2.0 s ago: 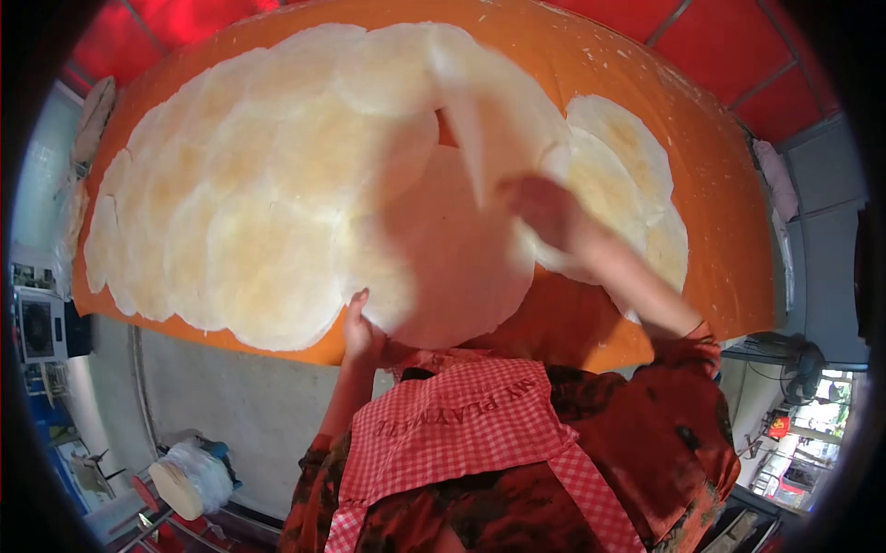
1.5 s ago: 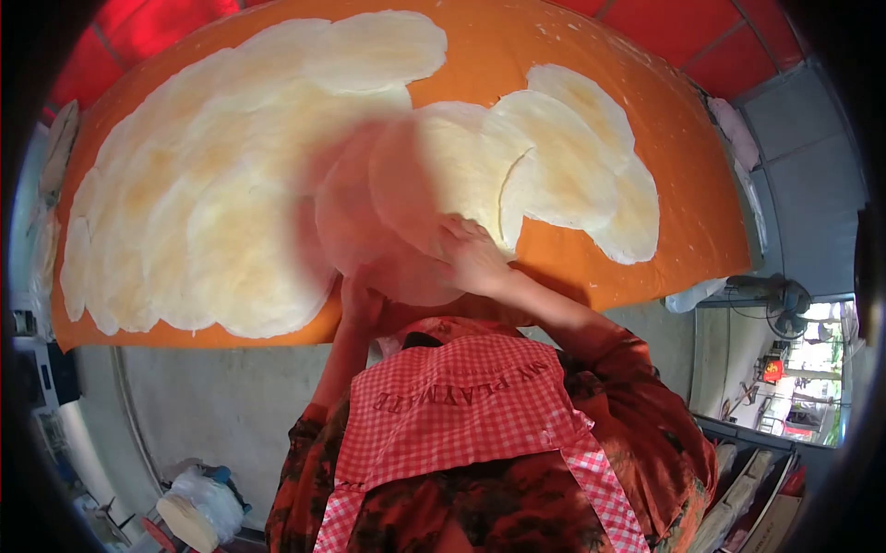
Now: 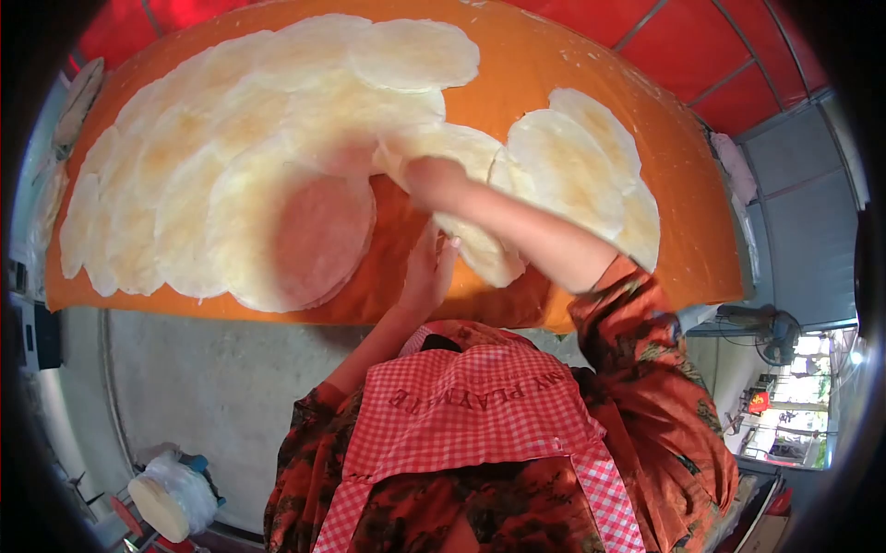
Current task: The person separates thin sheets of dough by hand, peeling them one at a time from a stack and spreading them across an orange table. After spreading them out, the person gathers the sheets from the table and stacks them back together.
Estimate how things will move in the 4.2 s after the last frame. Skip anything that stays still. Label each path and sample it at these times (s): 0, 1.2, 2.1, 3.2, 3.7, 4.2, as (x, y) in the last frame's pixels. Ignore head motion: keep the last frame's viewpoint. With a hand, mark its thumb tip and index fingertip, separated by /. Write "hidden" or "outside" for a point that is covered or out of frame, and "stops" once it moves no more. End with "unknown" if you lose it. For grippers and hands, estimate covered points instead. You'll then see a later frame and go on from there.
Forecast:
thin round dough sheets, small bunch: (464, 194) (498, 182) (524, 153) (413, 185) (419, 184) (405, 123)
left hand: (454, 240)/(452, 224) (367, 225)/(412, 197) (390, 179)/(419, 165) (334, 210)/(312, 200) (344, 200)/(338, 197) (301, 163)/(295, 159)
right hand: (394, 181)/(404, 176) (565, 69)/(556, 65) (612, 63)/(602, 60) (490, 197)/(490, 195) (486, 205)/(486, 204) (481, 64)/(466, 52)

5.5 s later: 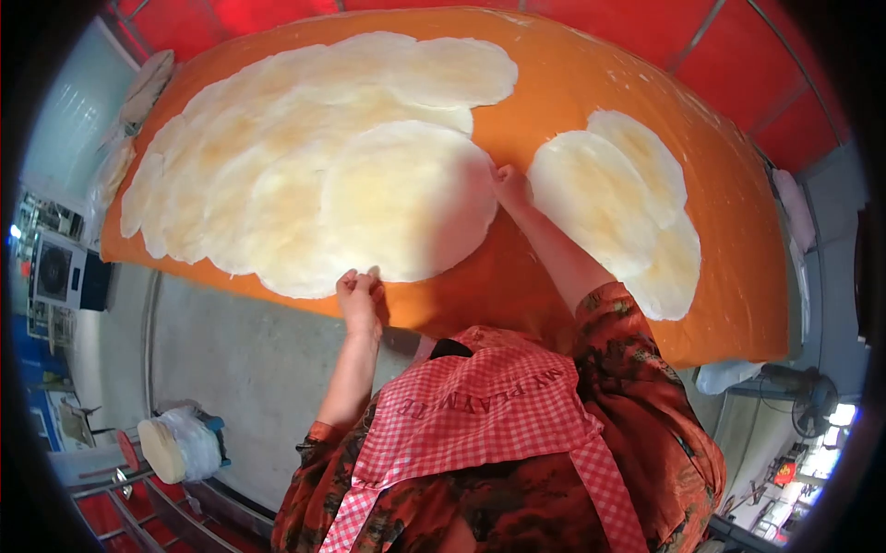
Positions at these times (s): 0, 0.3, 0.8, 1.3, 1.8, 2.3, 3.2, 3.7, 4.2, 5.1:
thin round dough sheet: (592, 205) (592, 205) (592, 205) (592, 205) (592, 205) (612, 206) (634, 208) (615, 201) (596, 182) (604, 235)
left hand: (367, 275)/(358, 271) (365, 274)/(361, 270) (367, 274)/(364, 269) (367, 276)/(368, 266) (374, 277)/(372, 269) (477, 281)/(478, 276) (505, 283)/(501, 280) (500, 282)/(498, 282) (496, 283)/(495, 279) (528, 237)/(548, 235)
right hand: (491, 179)/(501, 179) (484, 170)/(488, 170) (483, 163)/(488, 166) (480, 148)/(487, 150) (491, 198)/(500, 194) (645, 265)/(647, 269) (670, 176)/(666, 175) (634, 252)/(631, 253) (641, 198)/(641, 193) (611, 324)/(606, 310)

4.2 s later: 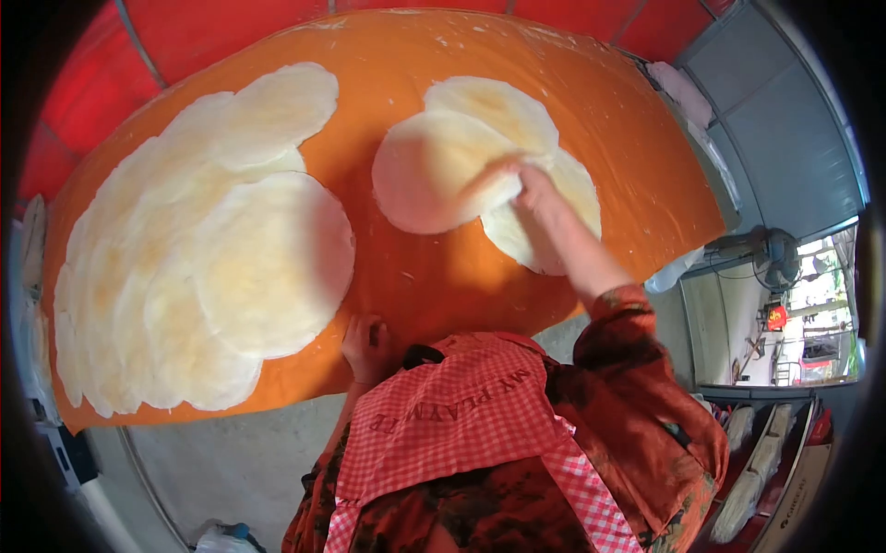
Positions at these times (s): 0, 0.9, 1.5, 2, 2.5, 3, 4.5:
thin round dough sheet: (443, 171) (452, 237) (453, 235) (450, 228) (471, 154) (435, 221) (432, 212)
left hand: (380, 323)/(377, 321) (389, 267)/(412, 252) (430, 296)/(438, 286) (413, 284)/(427, 273) (361, 252)/(420, 233) (407, 290)/(422, 271) (415, 296)/(416, 277)
right hand: (501, 163)/(501, 156) (516, 307)/(506, 295) (487, 315)/(482, 296) (524, 274)/(518, 269) (531, 106)/(522, 97) (466, 299)/(461, 293) (441, 280)/(438, 274)

